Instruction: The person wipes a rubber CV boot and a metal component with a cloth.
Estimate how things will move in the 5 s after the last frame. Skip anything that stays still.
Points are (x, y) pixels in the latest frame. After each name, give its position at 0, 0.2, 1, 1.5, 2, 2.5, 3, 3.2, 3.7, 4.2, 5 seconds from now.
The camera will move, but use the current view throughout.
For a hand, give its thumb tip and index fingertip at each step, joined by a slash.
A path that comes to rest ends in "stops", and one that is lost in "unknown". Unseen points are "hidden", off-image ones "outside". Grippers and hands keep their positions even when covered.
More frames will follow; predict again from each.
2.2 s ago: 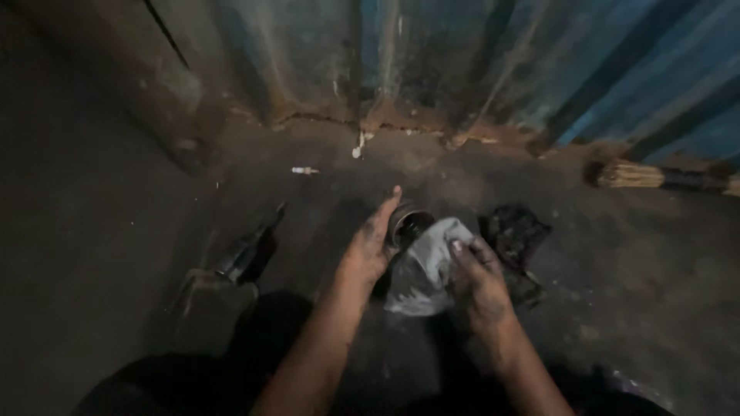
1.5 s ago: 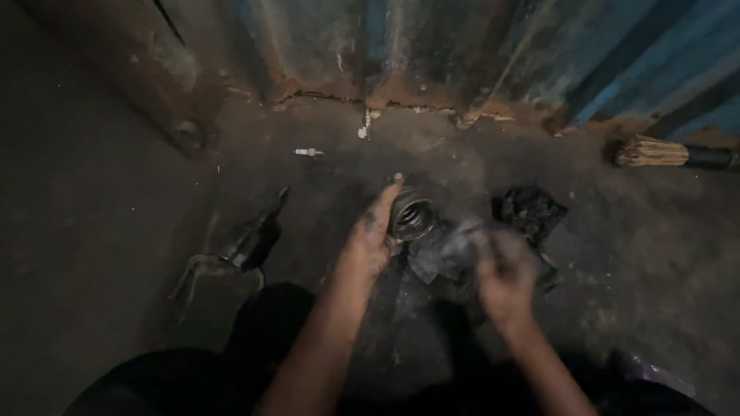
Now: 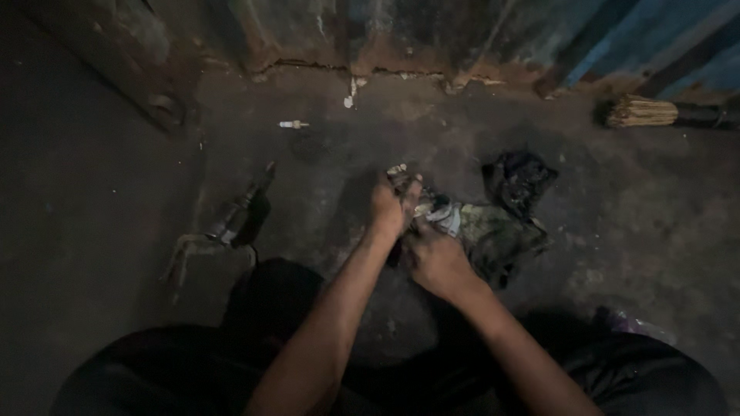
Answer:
ribbed rubber CV boot with metal clamps: (414, 196) (417, 199) (416, 201) (430, 188) (409, 171) (372, 164) (417, 177) (426, 181) (439, 188) (431, 195) (414, 181)
grey stained wiping cloth: (443, 217) (446, 216) (426, 231) (407, 290) (416, 274) (452, 229) (483, 219) (467, 218) (441, 250) (431, 253) (441, 235)
left hand: (418, 179)/(401, 173) (417, 181)/(401, 179) (418, 174)/(415, 176) (429, 173)/(428, 166) (370, 134)/(411, 140) (329, 147)/(372, 129) (386, 154)/(417, 150) (403, 163)/(426, 159) (420, 173)/(423, 159) (408, 177)/(430, 174) (380, 162)/(401, 153)
right hand: (412, 260)/(406, 241) (417, 262)/(411, 244) (407, 257)/(411, 255) (439, 253)/(431, 255) (455, 252)/(452, 246) (493, 233)/(492, 161) (502, 213)/(553, 134) (476, 206)/(537, 151) (448, 208)/(464, 182) (433, 217)/(426, 222) (450, 217)/(453, 191)

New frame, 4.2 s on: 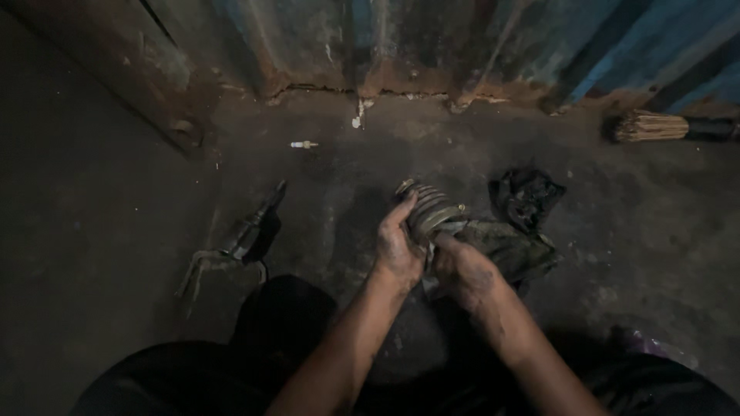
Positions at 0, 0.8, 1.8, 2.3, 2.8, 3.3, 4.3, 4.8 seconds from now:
ribbed rubber CV boot with metal clamps: (431, 211) (414, 198) (422, 208) (432, 217) (470, 211) (436, 217) (443, 214) (398, 194)
grey stained wiping cloth: (435, 268) (444, 250) (437, 235) (450, 227) (482, 279) (488, 238) (457, 282) (483, 216)
left hand: (409, 195)/(430, 191) (382, 181)/(402, 172) (413, 189)/(406, 185) (439, 201)/(414, 178) (455, 202)/(463, 176) (453, 201)/(446, 196) (445, 230)/(456, 198) (344, 174)/(395, 167)
right hand: (436, 233)/(429, 238) (452, 232)/(454, 207) (431, 259)/(434, 237) (423, 275)/(435, 276) (512, 252)/(494, 255) (433, 268)/(432, 259) (496, 256)/(476, 262) (531, 232)/(525, 207)

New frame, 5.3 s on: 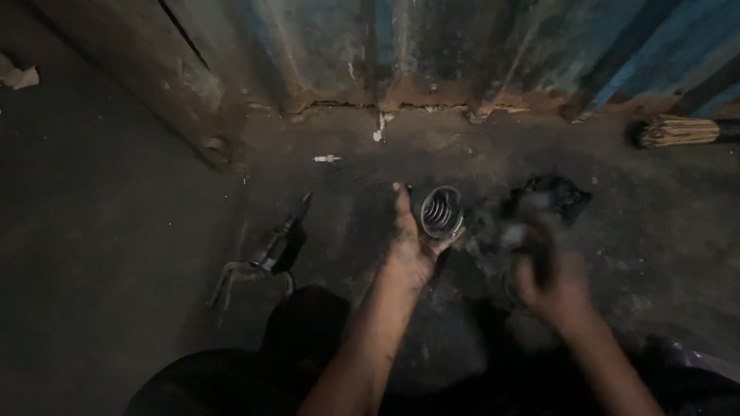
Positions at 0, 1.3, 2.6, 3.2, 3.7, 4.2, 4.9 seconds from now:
ribbed rubber CV boot with metal clamps: (438, 213) (459, 220) (487, 229) (443, 193) (485, 218) (495, 231) (538, 214)
grey stained wiping cloth: (512, 228) (492, 229) (553, 264) (537, 257) (485, 283) (506, 287) (512, 271)
left hand: (395, 184)/(441, 191) (479, 220)/(455, 202) (474, 259)/(487, 256) (401, 177)/(457, 175) (496, 222)/(512, 220) (524, 247)/(517, 232) (516, 230)/(487, 209)
right hand: (525, 252)/(536, 213) (457, 269)/(447, 269) (544, 286)/(547, 309) (575, 252)/(603, 226) (491, 237)/(542, 177) (493, 232)/(506, 200) (529, 222)/(555, 206)

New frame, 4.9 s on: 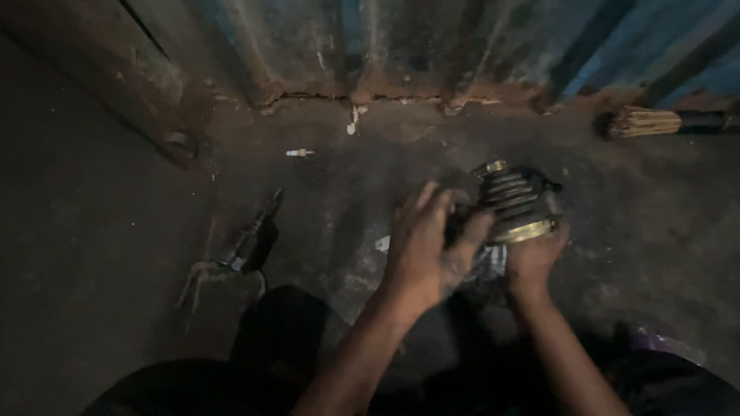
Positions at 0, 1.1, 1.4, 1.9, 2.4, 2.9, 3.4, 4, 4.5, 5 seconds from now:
ribbed rubber CV boot with metal clamps: (513, 203) (507, 228) (486, 238) (472, 221) (491, 230) (463, 233) (408, 211) (395, 208) stops
grey stained wiping cloth: (489, 261) (484, 295) (482, 306) (480, 282) (478, 301) (475, 286) (481, 225) (498, 229) (479, 220) (479, 211)
left hand: (489, 223)/(460, 201) (505, 227)/(487, 201) (511, 269)/(480, 209) (498, 229)/(468, 196) (494, 236)/(449, 192) (486, 216)/(452, 198) (368, 179)/(409, 179) (350, 183)/(398, 174) (349, 185)/(392, 174) (346, 188)/(393, 178)
right hand: (505, 212)/(530, 195) (488, 216)/(539, 190) (454, 236)/(454, 212) (489, 213)/(485, 201) (464, 216)/(466, 204) (487, 215)/(488, 192) (485, 224)/(523, 184) (521, 202)/(555, 198) (503, 210)/(507, 178) (540, 186)/(512, 169)

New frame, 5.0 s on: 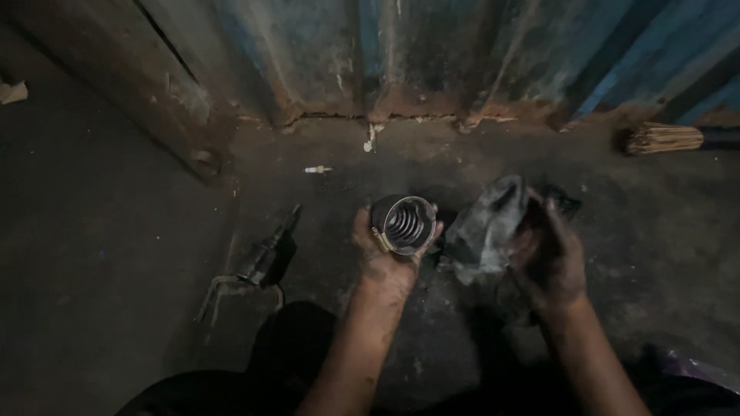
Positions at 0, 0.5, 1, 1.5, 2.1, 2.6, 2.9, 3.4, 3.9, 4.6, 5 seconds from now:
ribbed rubber CV boot with metal clamps: (404, 224) (406, 225) (409, 225) (408, 227) (409, 230) (415, 236) (420, 238) (420, 244) (429, 246) (413, 230) (410, 230)
grey stained wiping cloth: (488, 229) (506, 236) (498, 257) (486, 258) (474, 257) (442, 265) (446, 265) (452, 257) (466, 251) (463, 228) (440, 233)
left hand: (359, 206)/(404, 197) (367, 203)/(407, 197) (370, 201)/(403, 197) (370, 202)/(396, 199) (374, 203)/(401, 198) (390, 210)/(414, 208) (393, 207)/(417, 210) (401, 215)/(399, 213) (410, 215)/(404, 214) (379, 200)/(404, 203) (380, 202)/(401, 207)
right hand: (548, 205)/(520, 189) (529, 222)/(513, 193) (541, 205)/(513, 199) (501, 226)/(499, 221) (507, 246)/(518, 218) (438, 266)/(429, 249) (442, 265)/(433, 247) (436, 273)/(433, 257) (435, 280)/(429, 266) (485, 241)/(497, 232) (436, 282)/(425, 250)

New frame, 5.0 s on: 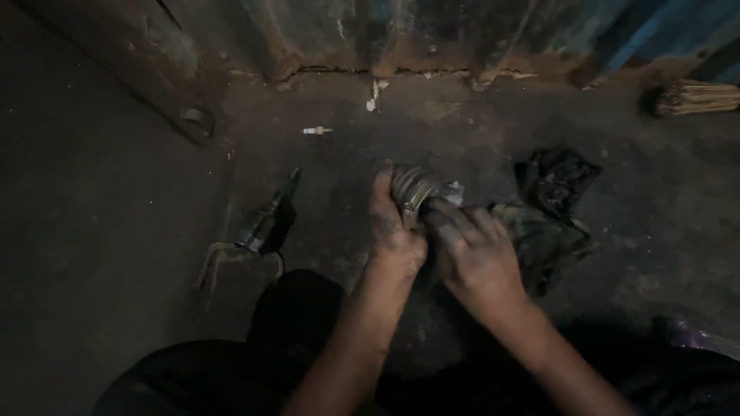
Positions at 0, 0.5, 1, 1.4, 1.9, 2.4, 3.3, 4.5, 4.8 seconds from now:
ribbed rubber CV boot with metal clamps: (417, 194) (422, 200) (397, 188) (398, 187) (407, 192) (405, 186) (440, 207) (512, 209) (483, 208)
grey stained wiping cloth: (451, 196) (470, 222) (442, 292) (557, 176) (501, 231) (538, 225) (450, 248) (521, 260) (567, 202)
left hand: (385, 163)/(408, 168) (398, 169)/(412, 175) (358, 159)/(403, 153) (357, 155)/(398, 145) (373, 153)/(416, 148) (364, 149)/(401, 143) (414, 176)/(419, 175) (530, 262)/(514, 180) (485, 241)/(508, 172)
right hand: (445, 249)/(435, 216) (436, 253)/(445, 220) (484, 245)/(492, 210) (548, 219)/(561, 189) (544, 216)/(543, 170) (603, 190)/(602, 194) (453, 248)/(446, 242) (539, 231)/(509, 234) (614, 202)/(575, 198)

